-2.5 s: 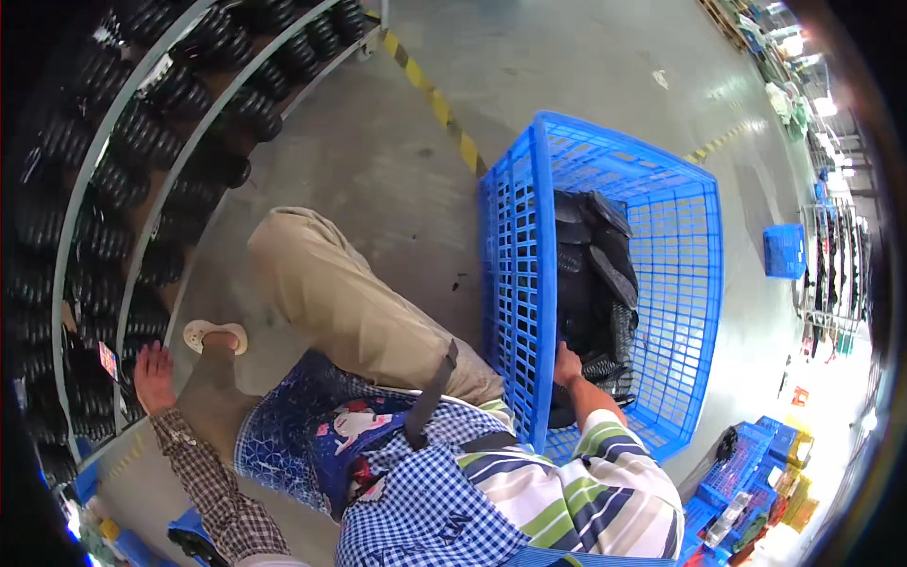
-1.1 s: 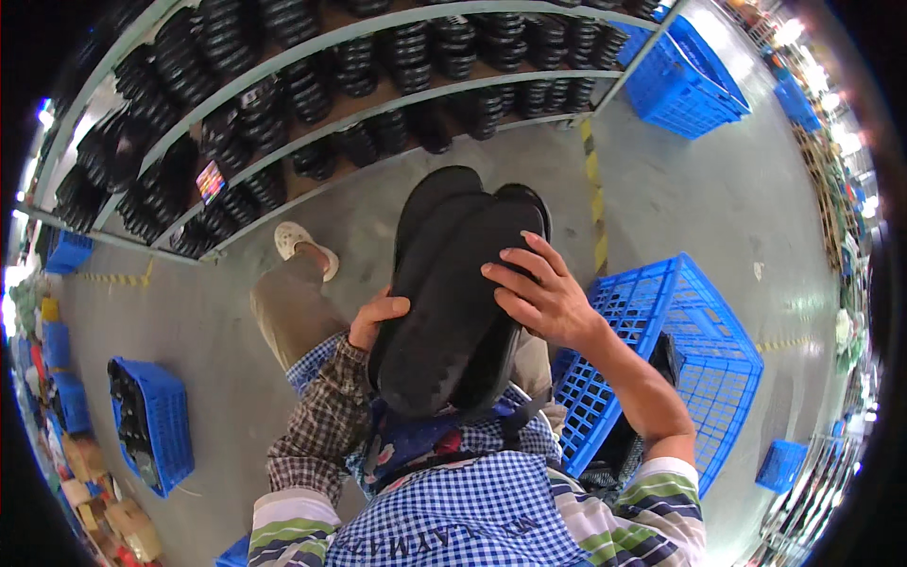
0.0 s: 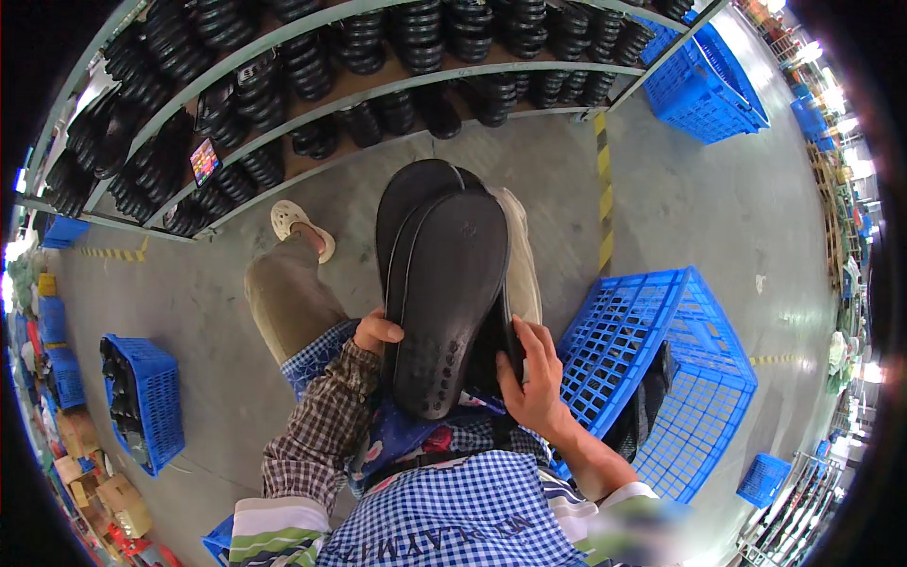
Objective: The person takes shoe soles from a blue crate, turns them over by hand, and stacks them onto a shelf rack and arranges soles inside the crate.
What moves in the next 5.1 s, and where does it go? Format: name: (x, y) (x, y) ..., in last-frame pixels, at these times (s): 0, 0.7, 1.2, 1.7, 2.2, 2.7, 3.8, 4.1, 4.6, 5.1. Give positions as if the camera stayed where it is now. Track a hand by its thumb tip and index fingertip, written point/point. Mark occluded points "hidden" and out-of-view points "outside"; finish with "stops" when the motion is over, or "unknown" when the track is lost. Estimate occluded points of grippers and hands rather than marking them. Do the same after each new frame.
black shoe sole: (446, 301) (463, 290) (477, 284) (487, 266) (472, 258) (479, 250) (576, 186) (560, 185) (560, 178) outside
left hand: (392, 337)/(433, 302) (413, 318)/(444, 290) (394, 313)/(427, 291) (393, 294)/(426, 278) (393, 295)/(426, 282) (405, 298)/(426, 277) (398, 298)/(417, 269) stops
right hand: (503, 358)/(516, 318) (446, 398)/(466, 334) (534, 360)/(546, 313) (530, 352)/(537, 300) (525, 329)/(525, 298) (520, 320)/(523, 297) (591, 284)/(605, 259) (576, 271)/(580, 241) (577, 260)/(583, 233) (701, 27)/(691, 18)

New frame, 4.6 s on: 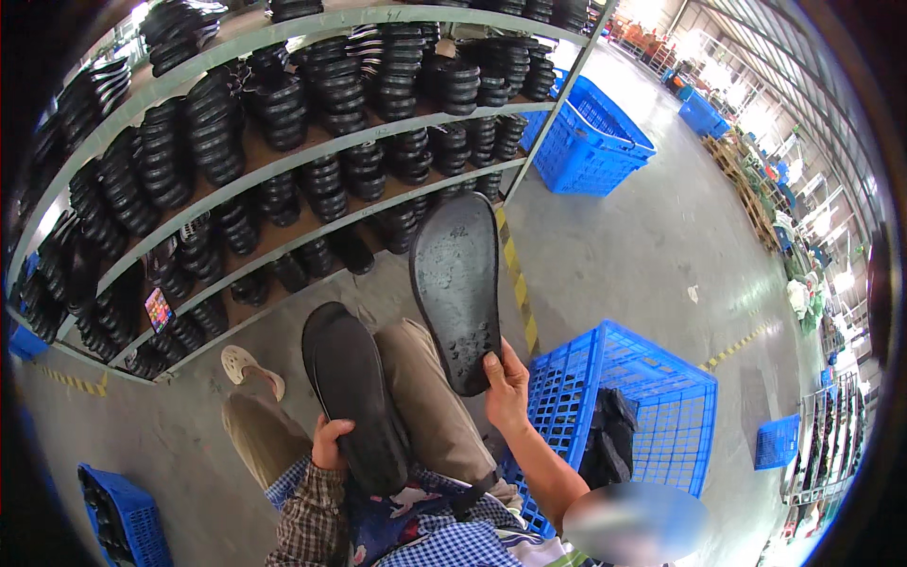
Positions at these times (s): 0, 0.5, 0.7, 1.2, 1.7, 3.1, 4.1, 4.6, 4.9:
stack of black shoe soles: (354, 397) (355, 390) (358, 390) (361, 392) (336, 378) (342, 379) (312, 376) (311, 374) (311, 393)
black shoe sole: (458, 291) (502, 80) (475, 67) (465, 62) hidden hidden hidden hidden hidden
black shoe sole: hidden (362, 401) (365, 400) (367, 402) (360, 394) (474, 50) hidden hidden hidden
black shoe sole: hidden hidden hidden hidden hidden (339, 380) (326, 371) (322, 366) (308, 391)
left hand: (344, 426)/(356, 397) (348, 425)/(356, 400) (352, 425)/(360, 400) (359, 422)/(367, 398) (361, 426)/(357, 400) (348, 413)/(343, 399) (342, 413)/(318, 382) (338, 413)/(314, 382) (335, 419)/(326, 404)
right hand: (486, 356)/(488, 332) (547, 108)/(538, 102) (518, 63)/(511, 67) (513, 68)/(517, 70) (419, 447)/(420, 429) (514, 36)/(506, 49) (379, 441)/(385, 416) (380, 437)/(385, 406) (377, 442)/(378, 404)

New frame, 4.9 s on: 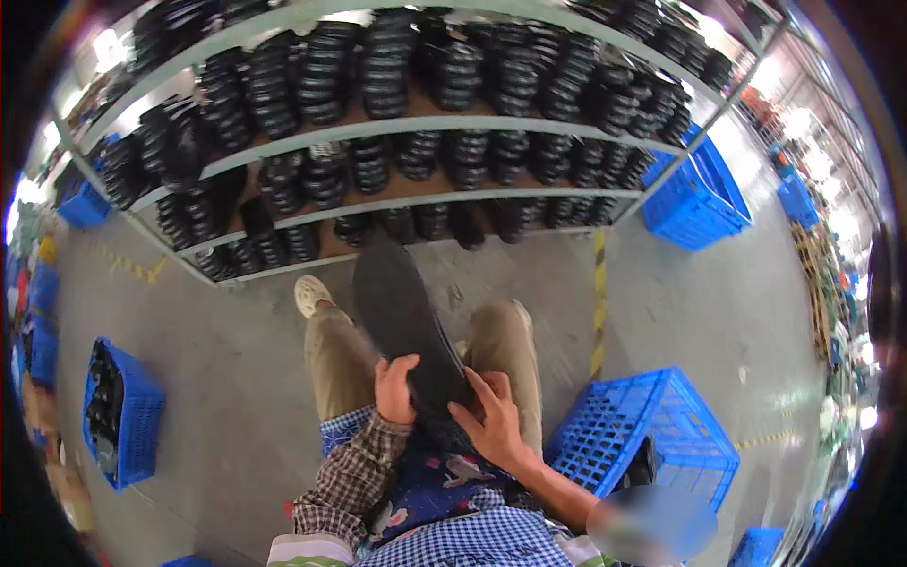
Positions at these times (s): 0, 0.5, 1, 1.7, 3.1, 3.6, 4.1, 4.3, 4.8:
stack of black shoe soles: (411, 340) (425, 331) (433, 341) (438, 343) (436, 334) (437, 335) (438, 337) (434, 342) (416, 313)
black shoe sole: (411, 337) (429, 330) (513, 274) (695, 125) (627, 78) (640, 79) (634, 76) (628, 81) hidden
left hand: (424, 373)/(421, 355) (427, 350)/(438, 345) (417, 346)/(434, 338) (433, 350)/(443, 339) (426, 347)/(440, 337) (426, 347)/(439, 339) (427, 348)/(440, 341) (423, 353)/(435, 345) (428, 352)/(430, 331)
right hand: (460, 407)/(477, 372) (458, 411)/(479, 375) (583, 336)/(580, 307) (746, 173)/(732, 163) (627, 89)/(643, 62) (631, 91)/(653, 74) (619, 86)/(653, 74) (613, 88)/(641, 77) (538, 289)/(539, 269)

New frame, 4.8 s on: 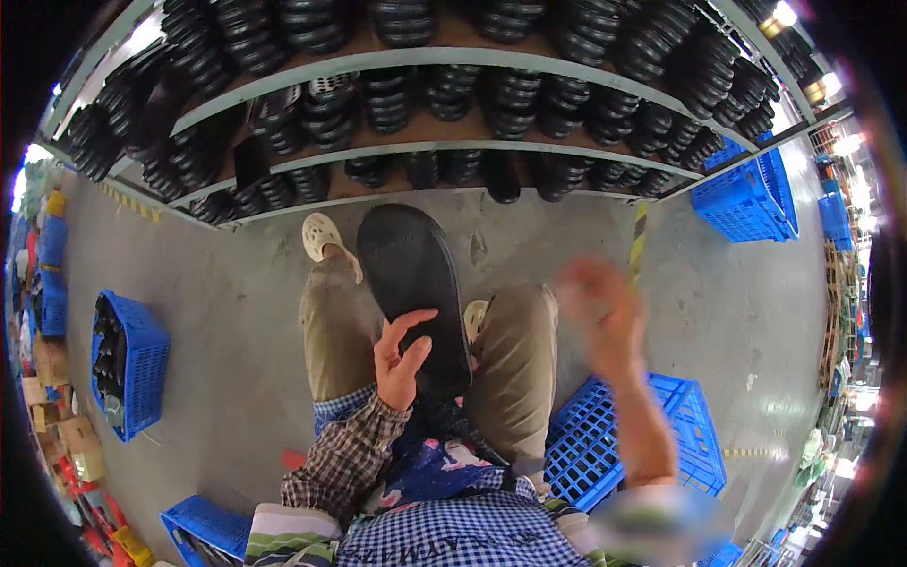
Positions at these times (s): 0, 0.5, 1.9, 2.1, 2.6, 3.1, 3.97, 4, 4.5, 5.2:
stack of black shoe soles: (418, 295) (424, 303) (396, 299) (406, 298) (379, 301) (392, 286) (614, 444) (614, 449) (591, 443) (601, 387)
black shoe sole: hidden (424, 300) (535, 297) (424, 311) (521, 305) (500, 302) (642, 353) (646, 362) (580, 422) (591, 392)
left hand: (429, 344)/(434, 317) (421, 364)/(372, 300) (401, 358)/(415, 302) (397, 351)/(408, 307) (380, 371)/(404, 309) (394, 357)/(408, 297) (603, 414)/(615, 458) (606, 422)/(614, 465) (587, 419)/(595, 454) (587, 378)/(597, 387)
right hand: (569, 291)/(575, 264) (449, 383)/(460, 344) (520, 380)/(511, 362) (476, 388)/(474, 361) (512, 379)/(498, 370) (503, 374)/(488, 374) (592, 438)/(592, 425) (590, 445)/(590, 432) (569, 445)/(568, 436) (589, 459)/(593, 441)

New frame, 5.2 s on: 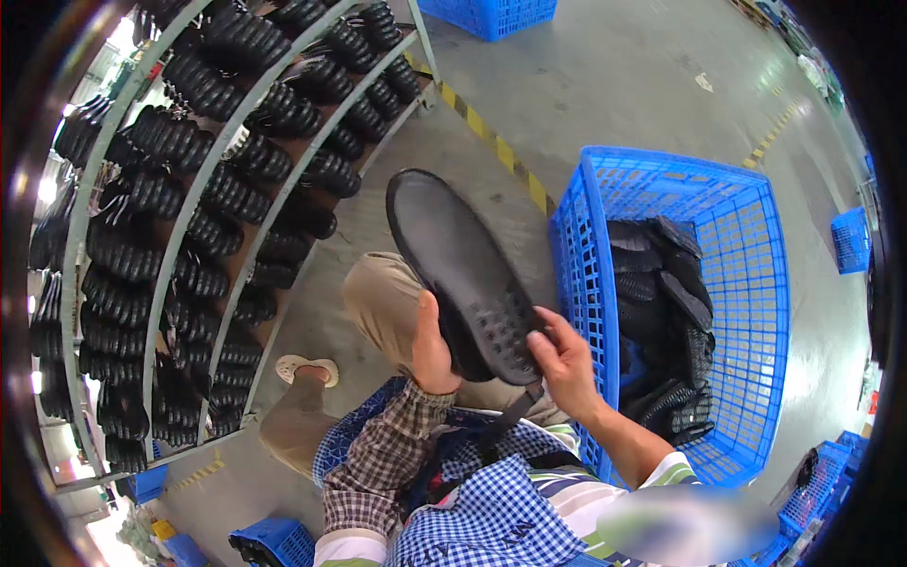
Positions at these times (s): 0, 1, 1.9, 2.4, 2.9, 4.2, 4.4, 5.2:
stack of black shoe soles: (461, 276) (400, 111) hidden hidden hidden hidden hidden hidden
black shoe sole: (456, 291) (400, 111) hidden hidden hidden hidden hidden hidden
bunch of black shoe soles: hidden hidden hidden hidden (596, 334) (575, 368) (574, 352) (580, 365)
left hand: (423, 291)/(466, 278) (440, 265)/(422, 231) (450, 272)/(434, 246) (428, 282)/(420, 256) (416, 297)/(411, 272) stops
right hand: (536, 336)/(531, 315) (479, 168)/(463, 150) outside (674, 84)/(681, 95) (651, 376)/(661, 372) (578, 397)/(590, 381) (572, 403)/(588, 383) (574, 425)/(597, 403)

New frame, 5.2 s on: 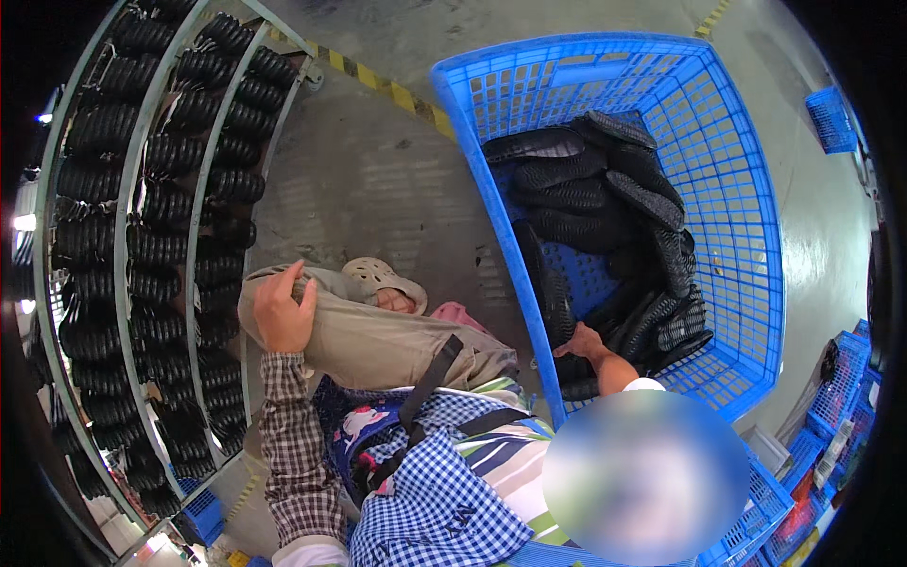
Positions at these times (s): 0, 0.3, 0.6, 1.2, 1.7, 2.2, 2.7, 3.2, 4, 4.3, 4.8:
bunch of black shoe soles: (547, 291) (550, 290) (594, 287) (365, 278) (261, 374) (246, 378) (257, 368) (258, 371) (271, 338) (365, 265) (409, 265)
black shoe sole: hidden hidden hidden hidden (241, 363) (248, 353) (300, 276) (296, 272) (319, 286) (413, 241) (500, 206)
left hand: (309, 285)/(299, 264) (308, 282)/(297, 262) (324, 271)/(311, 252) (245, 324)/(286, 273) (254, 407)/(250, 362) (276, 403)/(243, 375) (282, 408)/(239, 381) (290, 408)/(235, 389) (269, 366)/(244, 329) (337, 280)/(345, 243) (381, 275)/(400, 243)
right hand: (554, 357)/(576, 327) (551, 352)/(562, 337) (583, 334)/(584, 314) (395, 233)/(359, 216) (287, 330)/(224, 344) (295, 368)/(298, 350) (335, 300)/(330, 313) (337, 306)/(330, 312) (355, 323)/(350, 314) (430, 305)/(428, 278) (505, 273)/(503, 244)

